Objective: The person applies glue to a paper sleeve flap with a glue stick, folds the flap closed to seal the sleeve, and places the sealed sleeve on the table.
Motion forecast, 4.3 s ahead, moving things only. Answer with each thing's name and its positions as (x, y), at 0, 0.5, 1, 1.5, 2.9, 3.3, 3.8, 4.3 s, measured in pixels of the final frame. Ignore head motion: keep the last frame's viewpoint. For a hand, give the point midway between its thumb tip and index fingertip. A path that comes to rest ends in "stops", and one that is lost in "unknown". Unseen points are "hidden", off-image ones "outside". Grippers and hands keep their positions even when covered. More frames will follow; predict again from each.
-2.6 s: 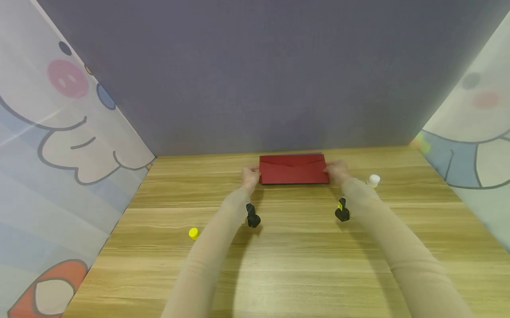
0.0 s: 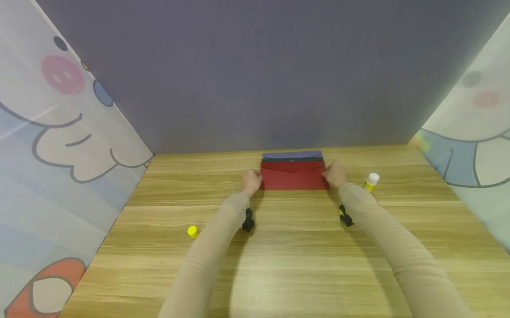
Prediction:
yellow glue stick: (369, 185) (369, 185) (369, 185) (369, 185) (368, 187) (366, 185) (350, 185) (332, 188)
left hand: (260, 175) (258, 173) (256, 182) (255, 201) (256, 221) (258, 225) (266, 223) (281, 215)
right hand: (327, 175) (327, 170) (325, 172) (347, 173) (372, 187) (370, 185) (353, 186) (334, 191)

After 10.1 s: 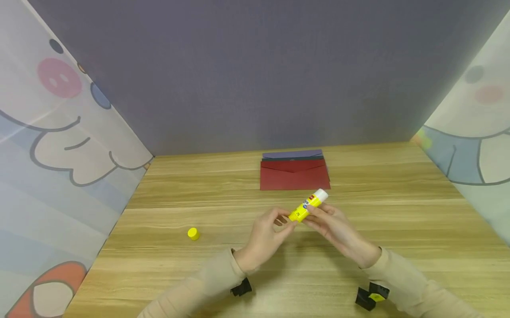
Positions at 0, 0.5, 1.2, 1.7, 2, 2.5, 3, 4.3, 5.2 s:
yellow glue stick: (308, 207) (305, 210) (306, 211) (306, 212) (305, 213) (306, 214) (316, 215) (329, 220) (325, 219)
yellow glue stick cap: (194, 233) (194, 233) (194, 233) (194, 233) (194, 233) (194, 233) (194, 233) (193, 232) (216, 217)
left hand: (295, 224) (294, 229) (296, 228) (296, 227) (295, 231) (278, 235) (235, 229) (193, 235) (216, 221)
right hand: (308, 208) (306, 211) (306, 212) (306, 212) (304, 214) (305, 215) (315, 217) (329, 226) (326, 224)

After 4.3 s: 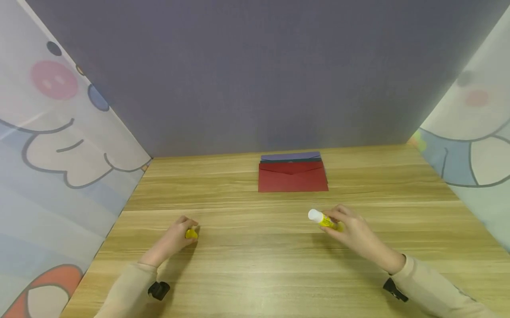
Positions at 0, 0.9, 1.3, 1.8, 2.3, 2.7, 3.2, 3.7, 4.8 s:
yellow glue stick: (327, 222) (323, 221) (321, 220) (312, 222) (306, 222) (304, 224) (303, 225) (301, 228) (299, 227)
yellow glue stick cap: (191, 234) (215, 218) (237, 215) (260, 217) (272, 220) (276, 221) (280, 223) (283, 225) (284, 226)
left hand: (191, 237) (214, 223) (238, 219) (261, 221) (273, 224) (279, 226) (284, 228) (287, 233) (288, 234)
right hand: (327, 228) (324, 226) (318, 225) (311, 227) (305, 228) (303, 228) (302, 228) (302, 232) (299, 231)

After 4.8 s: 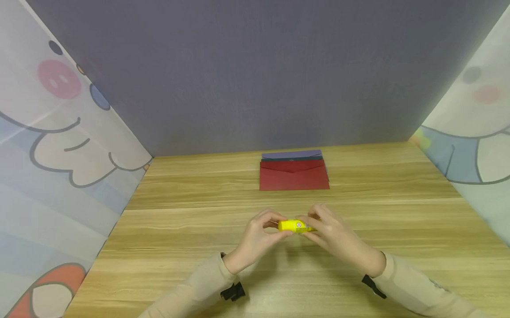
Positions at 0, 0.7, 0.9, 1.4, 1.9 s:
yellow glue stick: (301, 226) (308, 217) (308, 213) (307, 208) (305, 207)
yellow glue stick cap: (287, 226) (299, 213) (303, 207) (307, 198) (306, 199)
left hand: (290, 233) (286, 226) (282, 227) (271, 231) (265, 235)
right hand: (301, 230) (307, 223) (307, 218) (308, 209) (306, 208)

